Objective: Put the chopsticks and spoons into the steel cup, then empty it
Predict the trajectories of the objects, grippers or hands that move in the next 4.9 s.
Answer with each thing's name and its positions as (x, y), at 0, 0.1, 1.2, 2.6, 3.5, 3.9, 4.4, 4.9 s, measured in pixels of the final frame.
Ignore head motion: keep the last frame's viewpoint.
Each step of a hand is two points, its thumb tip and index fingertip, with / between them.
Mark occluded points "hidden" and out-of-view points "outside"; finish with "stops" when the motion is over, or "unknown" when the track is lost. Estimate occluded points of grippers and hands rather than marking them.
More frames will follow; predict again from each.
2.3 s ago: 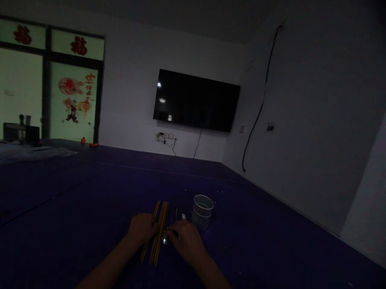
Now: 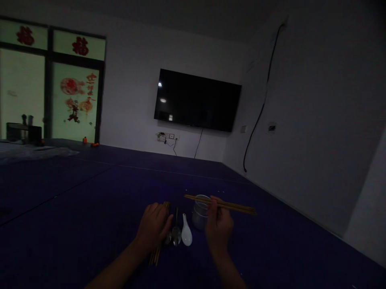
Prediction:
pair of wooden chopsticks: (220, 204) (228, 204) (219, 202) stops
left hand: (170, 216)/(167, 220) (169, 215)/(167, 220) (165, 216)/(164, 221) (163, 215)/(159, 221) (162, 220)/(157, 226) (162, 222)/(157, 227) (159, 221)/(154, 224) (159, 223)/(154, 226)
right hand: (212, 203)/(208, 200) (219, 200)/(215, 199) (215, 200)/(212, 207) (225, 202)/(235, 195) (174, 228)/(171, 227) stops

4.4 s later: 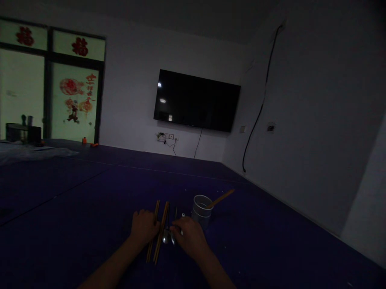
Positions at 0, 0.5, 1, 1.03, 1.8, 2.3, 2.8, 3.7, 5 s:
pair of wooden chopsticks: (153, 232) (153, 232) (152, 232) (152, 232) (151, 224) (180, 214) (236, 203) (217, 200) (217, 199)
left hand: (158, 221)/(153, 224) (158, 223)/(154, 226) (157, 224)/(154, 227) (157, 224)/(154, 227) (154, 216)/(152, 221) (174, 227)/(175, 225) (172, 222)/(171, 222) (171, 221)/(169, 224) (165, 215)/(162, 220)
right hand: (173, 228)/(170, 229) (173, 227)/(170, 226) (173, 228)/(170, 227) (173, 228)/(170, 227) (174, 226)/(171, 224) (178, 212)/(173, 218) (230, 199)/(224, 201) (214, 200)/(220, 200) (217, 198)/(219, 201)

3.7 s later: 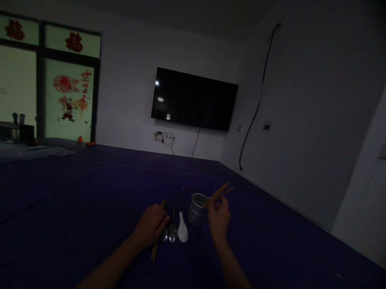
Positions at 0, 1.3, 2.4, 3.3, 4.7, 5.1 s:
pair of wooden chopsticks: (159, 231) (159, 231) (156, 231) (154, 230) (164, 209) (177, 216)
left hand: (168, 218)/(167, 221) (163, 213)/(160, 218) (159, 221)/(155, 226) (158, 221)/(154, 226) (161, 211)/(160, 216) (170, 223)/(172, 224)
right hand: (211, 197)/(217, 197) (214, 196)/(216, 198) (167, 235)/(164, 229) (168, 231)/(165, 228) (171, 216)/(169, 210) (173, 215)/(168, 214)

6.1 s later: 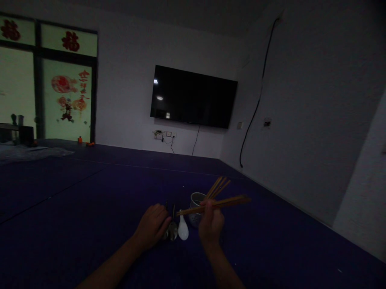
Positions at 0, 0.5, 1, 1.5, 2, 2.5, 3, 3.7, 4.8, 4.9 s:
pair of wooden chopsticks: (213, 206) (225, 196) (216, 195) stops
small metal spoon: (166, 232) (166, 232) (166, 232) (166, 232) (166, 232) (166, 232) (166, 232) (166, 224) (165, 218) (166, 214)
left hand: (170, 219)/(168, 222) (169, 217)/(168, 221) (169, 216)/(168, 220) (169, 216)/(168, 220) (169, 216)/(168, 220) (167, 215)/(166, 220) (165, 218)/(161, 224) (168, 223)/(162, 229) (165, 217)/(165, 224) (165, 215)/(165, 222)
right hand: (209, 203)/(199, 207) (223, 193)/(217, 198) (210, 197)/(210, 202) (213, 196)/(216, 199) (213, 197)/(212, 205) (211, 195)/(211, 202) (200, 201)/(199, 195) (174, 238)/(173, 232) (175, 236)/(173, 234) (174, 234)/(173, 232)

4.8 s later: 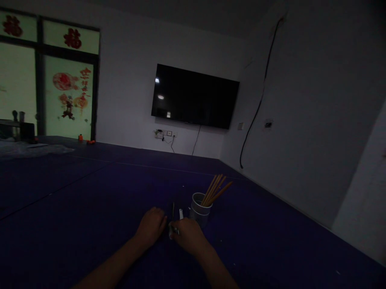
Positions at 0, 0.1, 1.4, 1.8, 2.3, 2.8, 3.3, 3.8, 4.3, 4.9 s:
small metal spoon: (165, 218) (165, 214) (220, 199) (214, 198) stops
left hand: (165, 216)/(164, 223) (164, 214)/(164, 221) (169, 216)/(169, 217) (169, 216)/(168, 219) (170, 217)/(168, 222) (171, 218)/(168, 222) (172, 221)/(169, 225) (173, 231)/(168, 227) stops
right hand: (173, 235)/(172, 233) (173, 233)/(172, 231) (224, 196)/(216, 198) (216, 195)/(209, 198) (211, 196)/(205, 199) (209, 199)/(213, 196) (205, 199)/(219, 192) (175, 222)/(174, 223) (174, 225)/(176, 230) (174, 225)/(175, 228)

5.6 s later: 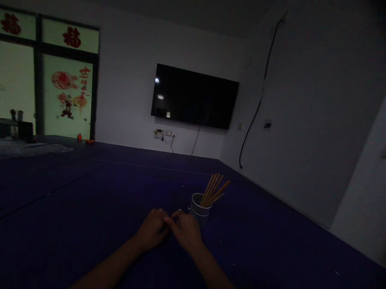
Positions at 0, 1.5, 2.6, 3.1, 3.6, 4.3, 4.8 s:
larger metal spoon: (171, 219) (210, 199) hidden hidden hidden hidden hidden
white ceramic spoon: (181, 224) (181, 224) (182, 223) hidden hidden (172, 212) (172, 215)
left hand: (167, 226)/(169, 227) (166, 226)/(166, 229) (167, 225)/(167, 229) (167, 225)/(167, 228) (168, 225)/(167, 229) (169, 212)/(174, 208) (171, 217)/(170, 220)
right hand: (167, 217)/(170, 221) (207, 196)/(209, 191) (178, 229)/(183, 226) unknown

